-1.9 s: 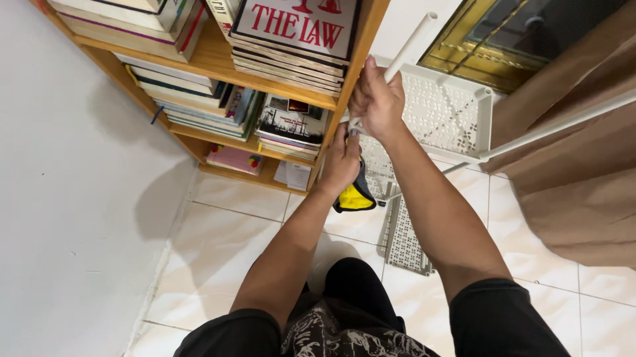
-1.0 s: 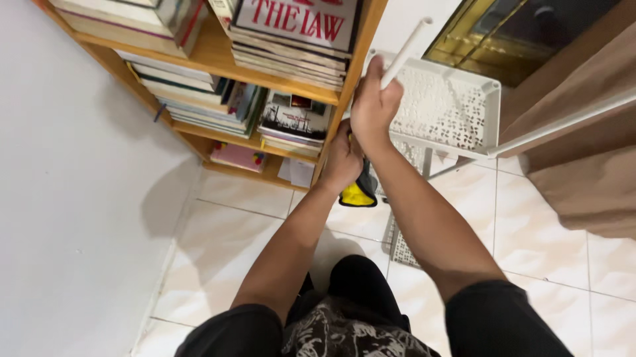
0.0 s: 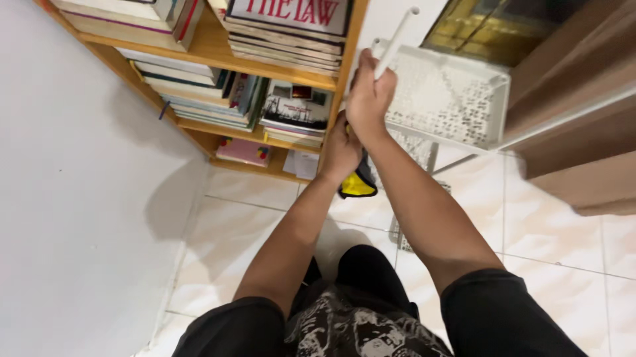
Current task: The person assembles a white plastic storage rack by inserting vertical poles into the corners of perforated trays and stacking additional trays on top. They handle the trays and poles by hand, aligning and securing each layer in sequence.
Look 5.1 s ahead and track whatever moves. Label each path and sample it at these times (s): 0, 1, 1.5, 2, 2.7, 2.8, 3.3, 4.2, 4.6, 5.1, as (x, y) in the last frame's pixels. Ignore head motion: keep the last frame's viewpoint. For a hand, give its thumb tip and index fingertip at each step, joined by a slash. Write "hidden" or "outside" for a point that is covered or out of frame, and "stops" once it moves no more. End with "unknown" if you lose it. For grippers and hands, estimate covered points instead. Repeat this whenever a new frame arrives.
white plastic storage rack: (437, 111) (409, 124) (413, 108) (422, 110) stops
yellow and grey cloth: (360, 179) (352, 182) (366, 204) (356, 195) (356, 197) (355, 198) (349, 196) (380, 129) (375, 135) (374, 131)
white plastic pole: (386, 60) (402, 66) stops
white plastic pole: hidden hidden hidden hidden (415, 236) (415, 236) (432, 235) (621, 70) (579, 27) (568, 38)
left hand: (358, 121)/(357, 107) (346, 118)/(349, 112) (378, 150)/(364, 123) (378, 160)/(379, 114) (376, 168)/(379, 125) (374, 168)/(377, 125) (372, 165)/(376, 121) (472, 116)/(472, 92) (466, 124)/(463, 96) (467, 119)/(463, 93)
right hand: (367, 50)/(359, 80) (373, 120)/(389, 103) (404, 123)/(412, 117) (432, 225)/(432, 226) (410, 254)/(420, 252) (407, 253)/(416, 248) (406, 250)/(418, 243) (602, 50)/(580, 78) (565, 16)/(548, 54) (548, 28)/(537, 62)

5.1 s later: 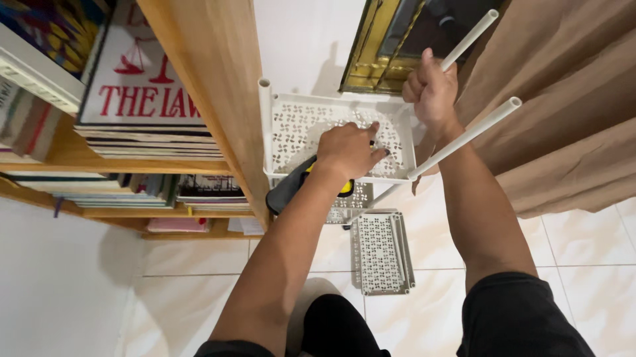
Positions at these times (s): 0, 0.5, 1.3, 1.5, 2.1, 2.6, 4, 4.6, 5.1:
yellow and grey cloth: (296, 184) (295, 184) (294, 186) (293, 185) (296, 189) (295, 190) (305, 189) (348, 179) (357, 228)
white plastic pole: (452, 58) (443, 58) (436, 60) (437, 66) (437, 76) (437, 89) (525, 100) stops
white plastic pole: (397, 250) (397, 250) (397, 250) (397, 250) (397, 250) (397, 250) (411, 232) (485, 212) (431, 166)
left hand: (384, 153)/(376, 125) (385, 152)/(376, 124) (386, 153)/(377, 123) (383, 153)/(375, 125) (387, 152)/(377, 124) (391, 155)/(379, 122) (378, 147)/(367, 121) (367, 171)/(346, 138) (380, 191)/(371, 169)
right hand: (430, 51)/(434, 83) (435, 47)/(435, 80) (420, 53)/(422, 83) (419, 59)/(428, 86) (416, 59)/(417, 82) (419, 67)/(418, 84) (405, 252)/(410, 243) (461, 213)/(451, 222) (400, 150)/(388, 146)

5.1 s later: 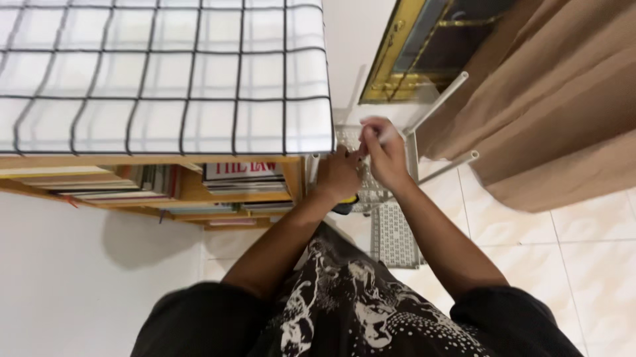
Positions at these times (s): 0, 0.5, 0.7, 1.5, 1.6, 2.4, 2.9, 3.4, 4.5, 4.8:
white plastic storage rack: (373, 174) (373, 174) (390, 174) (348, 154) (354, 158) (364, 170) (370, 172) (375, 163) (381, 172) (382, 169)
yellow and grey cloth: (345, 204) (371, 183) (371, 185) (370, 194) (361, 217) (326, 220) stops
white plastic pole: (313, 174) hidden hidden hidden hidden hidden (384, 216) (382, 222) (377, 227) (379, 227)
white plastic pole: (437, 103) (437, 103) (437, 103) (415, 80) (426, 77) (401, 84) (401, 81) (402, 85) (410, 98) (413, 91)
white plastic pole: (383, 135) (397, 81) (398, 99) (389, 134) (394, 134) (386, 159) (361, 143) (313, 162) (308, 165) (303, 158)
left hand: (363, 175)/(358, 159) (386, 182)/(376, 176) (381, 183)/(372, 166) (361, 211)/(357, 204) (353, 236)/(349, 229) (321, 184)/(313, 169) (333, 190)/(317, 167) (327, 188)/(319, 172) (327, 186)/(322, 169) (328, 188)/(324, 174)
right hand: (373, 136)/(366, 134) (385, 111)/(370, 112) (383, 114)/(370, 120) (379, 144)/(381, 157) (379, 152)/(390, 160) (384, 159)/(387, 160) (352, 133)/(356, 158) (316, 145)/(329, 168) (317, 153)/(325, 169) (318, 150)/(330, 167)

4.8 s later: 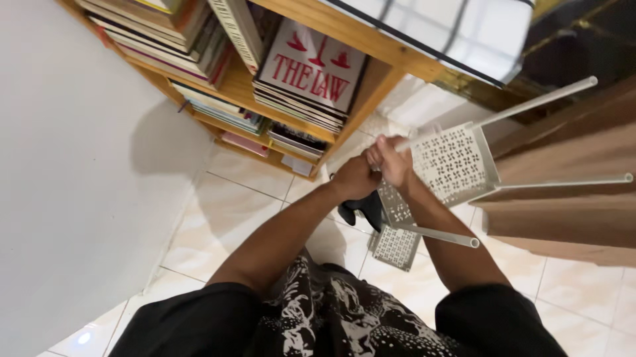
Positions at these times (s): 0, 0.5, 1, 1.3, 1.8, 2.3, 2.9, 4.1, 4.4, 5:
white plastic storage rack: (439, 174) (451, 174) (443, 176) (443, 169) (467, 190) (444, 195) (442, 191) (460, 191) (451, 164) (447, 149)
yellow and grey cloth: (362, 209) (366, 208) (359, 210) (360, 208) (369, 213) (469, 177) (437, 158) (402, 266) (387, 301) (374, 303)
white plastic pole: (432, 233) (429, 230) (425, 231) (425, 228) (431, 239) hidden hidden (356, 217) (354, 195) (356, 186)
white plastic pole: (535, 103) (536, 97) (532, 109) (528, 96) (540, 113) (540, 117) (534, 111) (494, 122) (454, 92) (446, 93)
white plastic pole: (405, 145) (405, 145) (401, 144) (395, 139) (399, 156) (403, 153) (398, 142) (369, 133) (355, 115) (356, 102)
white perforated tray: (396, 247) (396, 247) (396, 247) (396, 247) (396, 247) (396, 247) (396, 247) (396, 247) (396, 247) (410, 258)
left hand: (377, 177)/(375, 162) (378, 171)/(377, 153) (375, 174)/(376, 154) (374, 171)/(374, 157) (371, 189)/(361, 172) (394, 187)/(383, 163) (382, 171)/(380, 156) (361, 159)/(363, 147) (354, 151)/(350, 140) (353, 144)/(351, 133)
right hand: (383, 136)/(390, 157) (385, 133)/(386, 156) (376, 135)/(380, 157) (367, 137)/(377, 157) (401, 172)/(409, 158) (482, 175)/(486, 157) (447, 172)/(453, 154) (406, 259)/(411, 259) (382, 284)/(385, 275) (374, 291)/(375, 282)

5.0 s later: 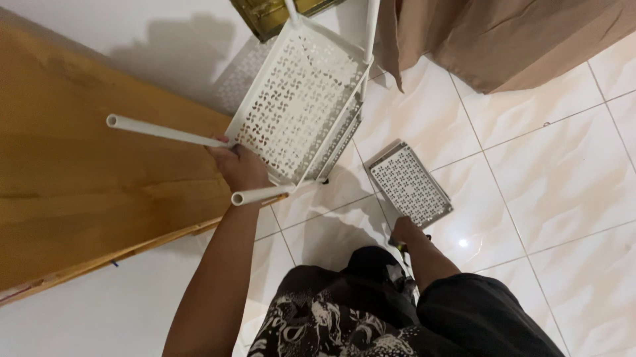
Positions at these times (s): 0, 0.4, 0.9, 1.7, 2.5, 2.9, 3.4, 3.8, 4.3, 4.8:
white plastic storage rack: (300, 107) (303, 124) (328, 172) outside stops
yellow and grey cloth: (399, 246) (431, 215) (489, 180) (543, 280) (360, 213) (319, 158) (292, 148) (417, 84) (257, 227) (255, 194)
white plastic pole: (263, 193) (282, 181) (282, 197) hidden outside stops
white plastic pole: (291, 8) (298, 1) (392, 30) hidden hidden hidden hidden hidden hidden hidden
white plastic pole: (167, 132) (181, 129) (223, 113) outside outside outside outside hidden hidden hidden
white perforated tray: (409, 185) (418, 168) (560, 74) (393, 150) (380, 78) (386, 90) (383, 88) (336, 94) (317, 41) (334, 63)
left hand: (239, 146)/(227, 138) (244, 137)/(232, 131) (262, 136)/(257, 121) (201, 300)/(235, 235) (225, 220)/(225, 181) (267, 212)/(264, 162) (247, 213)/(245, 158) (185, 232)/(185, 175) (171, 167)/(164, 124) (201, 196)/(193, 146)
right hand: (393, 235)/(392, 224) (436, 197)/(447, 180) (520, 168)/(527, 161) (478, 261)/(458, 275) (304, 212)/(272, 210) (326, 135)/(338, 125) (308, 144)/(288, 125) (391, 98)/(406, 71) (274, 228)/(253, 226) (263, 184)/(254, 181)

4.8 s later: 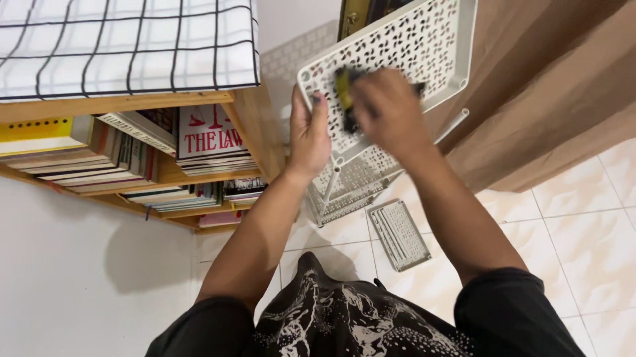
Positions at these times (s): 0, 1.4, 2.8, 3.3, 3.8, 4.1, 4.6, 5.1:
yellow and grey cloth: (353, 94) (411, 71) (345, 126) (468, 101) (475, 120) (472, 119) (452, 85) (386, 74)
white perforated tray: (388, 69) (390, 82) (391, 56) (410, 85) (403, 71) (405, 62) (375, 42) (383, 54)
left hand: (320, 95)/(322, 73) (331, 110)/(331, 88) (325, 100)/(325, 85) (358, 140)/(362, 124) (289, 105)/(275, 78) (322, 123)/(308, 82) (337, 98)/(338, 82) (345, 95)/(353, 85)
right hand: (356, 93)/(360, 80) (415, 65)/(414, 54) (366, 143)/(344, 132) (494, 48)/(464, 27) (506, 65)/(476, 41) (513, 57)/(479, 25) (492, 72)/(469, 47) (400, 73)/(398, 67)

